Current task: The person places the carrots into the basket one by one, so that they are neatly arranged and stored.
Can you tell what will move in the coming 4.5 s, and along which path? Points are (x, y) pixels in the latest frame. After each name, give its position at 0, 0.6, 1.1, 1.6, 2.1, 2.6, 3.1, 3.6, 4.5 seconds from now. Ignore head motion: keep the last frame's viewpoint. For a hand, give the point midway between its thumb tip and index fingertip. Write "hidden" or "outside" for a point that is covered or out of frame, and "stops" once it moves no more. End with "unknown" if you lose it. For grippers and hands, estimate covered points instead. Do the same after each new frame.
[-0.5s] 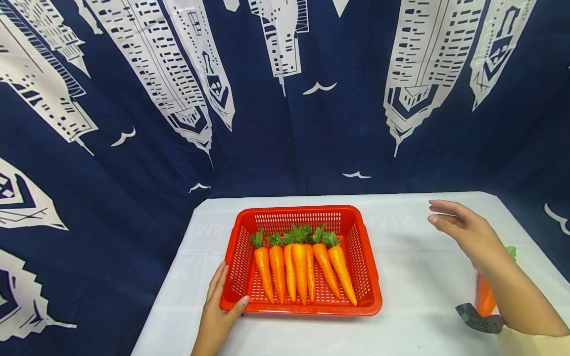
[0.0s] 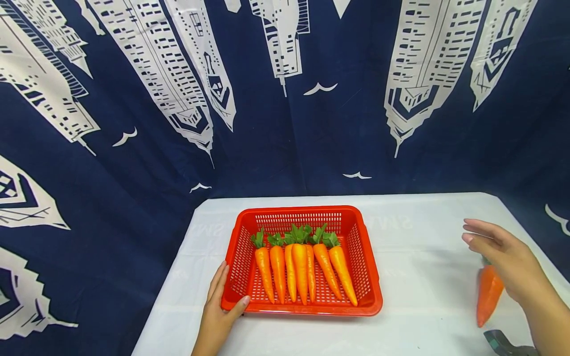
large orange toy carrot with green leaves: (490, 290) (490, 290) (490, 290) (489, 289) (484, 284) (472, 270) (450, 255) (428, 240) (384, 223)
right hand: (468, 226) (500, 248) (513, 267) (499, 277) (495, 270) (483, 250) (458, 231) (433, 217) (390, 202)

